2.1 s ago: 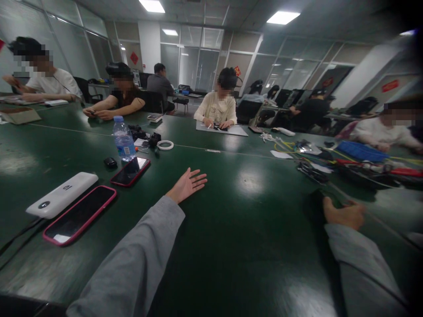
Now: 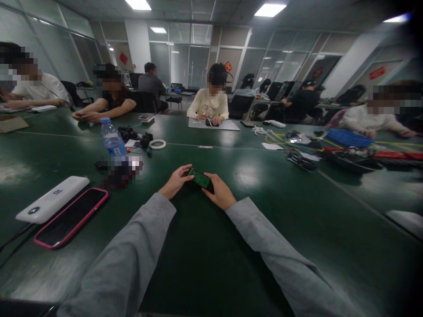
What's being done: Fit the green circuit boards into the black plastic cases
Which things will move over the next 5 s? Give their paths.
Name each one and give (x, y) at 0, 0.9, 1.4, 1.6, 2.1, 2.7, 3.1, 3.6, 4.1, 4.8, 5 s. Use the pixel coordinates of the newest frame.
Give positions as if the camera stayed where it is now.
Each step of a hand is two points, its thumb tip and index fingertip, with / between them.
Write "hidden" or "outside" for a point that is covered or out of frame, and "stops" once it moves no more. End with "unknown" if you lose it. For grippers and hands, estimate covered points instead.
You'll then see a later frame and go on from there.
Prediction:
right hand: (205, 189)/(204, 174) (207, 185)/(205, 176) (210, 182)/(207, 176) (210, 183)/(207, 176) (210, 182)/(208, 175) (211, 181)/(209, 175) (210, 181)/(209, 175) (210, 182)/(210, 174) (210, 184)/(211, 173) stops

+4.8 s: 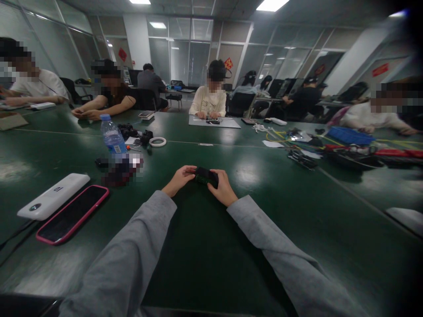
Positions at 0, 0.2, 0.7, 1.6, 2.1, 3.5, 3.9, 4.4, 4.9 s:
green circuit board with small display: (202, 180) (203, 180) (203, 181) hidden hidden hidden (189, 174) stops
black plastic case: (207, 176) (207, 176) (207, 176) (211, 171) (199, 178) (196, 176) (204, 169) (211, 169) (212, 171)
left hand: (195, 176)/(197, 168) (196, 178)/(197, 168) (198, 182)/(198, 169) (192, 166)/(194, 166) (189, 166)/(207, 174) (185, 162)/(203, 169) (180, 162)/(197, 167) stops
right hand: (210, 184)/(211, 171) (210, 183)/(210, 171) (210, 183)/(210, 171) (213, 178)/(218, 167) (203, 189)/(197, 177) (196, 187)/(203, 169) (207, 181)/(212, 165) (221, 172)/(220, 164) (206, 180)/(215, 169)

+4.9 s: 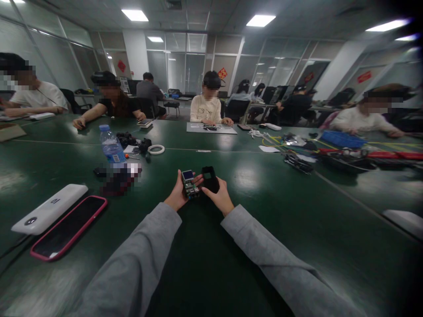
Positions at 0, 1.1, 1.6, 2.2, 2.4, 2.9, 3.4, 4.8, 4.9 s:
black plastic case: (210, 180) (321, 202) stops
left hand: (181, 170)/(195, 173) (174, 168)/(188, 170) (173, 169)/(188, 170) (177, 169)/(194, 172) (178, 168)/(195, 172) (178, 169)/(196, 173) (185, 171)/(202, 183) (189, 172)/(200, 186) (189, 172)/(200, 185)
right hand: (204, 188)/(213, 176) (323, 200)/(337, 198) unknown

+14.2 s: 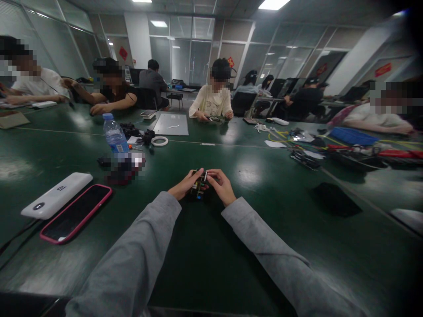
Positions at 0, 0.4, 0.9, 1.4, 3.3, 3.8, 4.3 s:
green circuit board with small display: (200, 185) (200, 185) (186, 173) (191, 171) (332, 184) (320, 183) (307, 182)
black plastic case: (336, 200) (336, 200) (336, 200) (336, 200) (336, 200) (322, 195) (306, 190)
left hand: (202, 169)/(203, 174) (203, 170)/(204, 174) (181, 161)/(196, 166) (184, 161)/(200, 168) (194, 167)/(201, 168) (194, 168)/(202, 168) (193, 166)/(199, 166)
right hand: (208, 177)/(208, 172) (209, 176)/(208, 173) (203, 187)/(201, 173) (192, 191)/(186, 177) (333, 186)/(353, 186) unknown

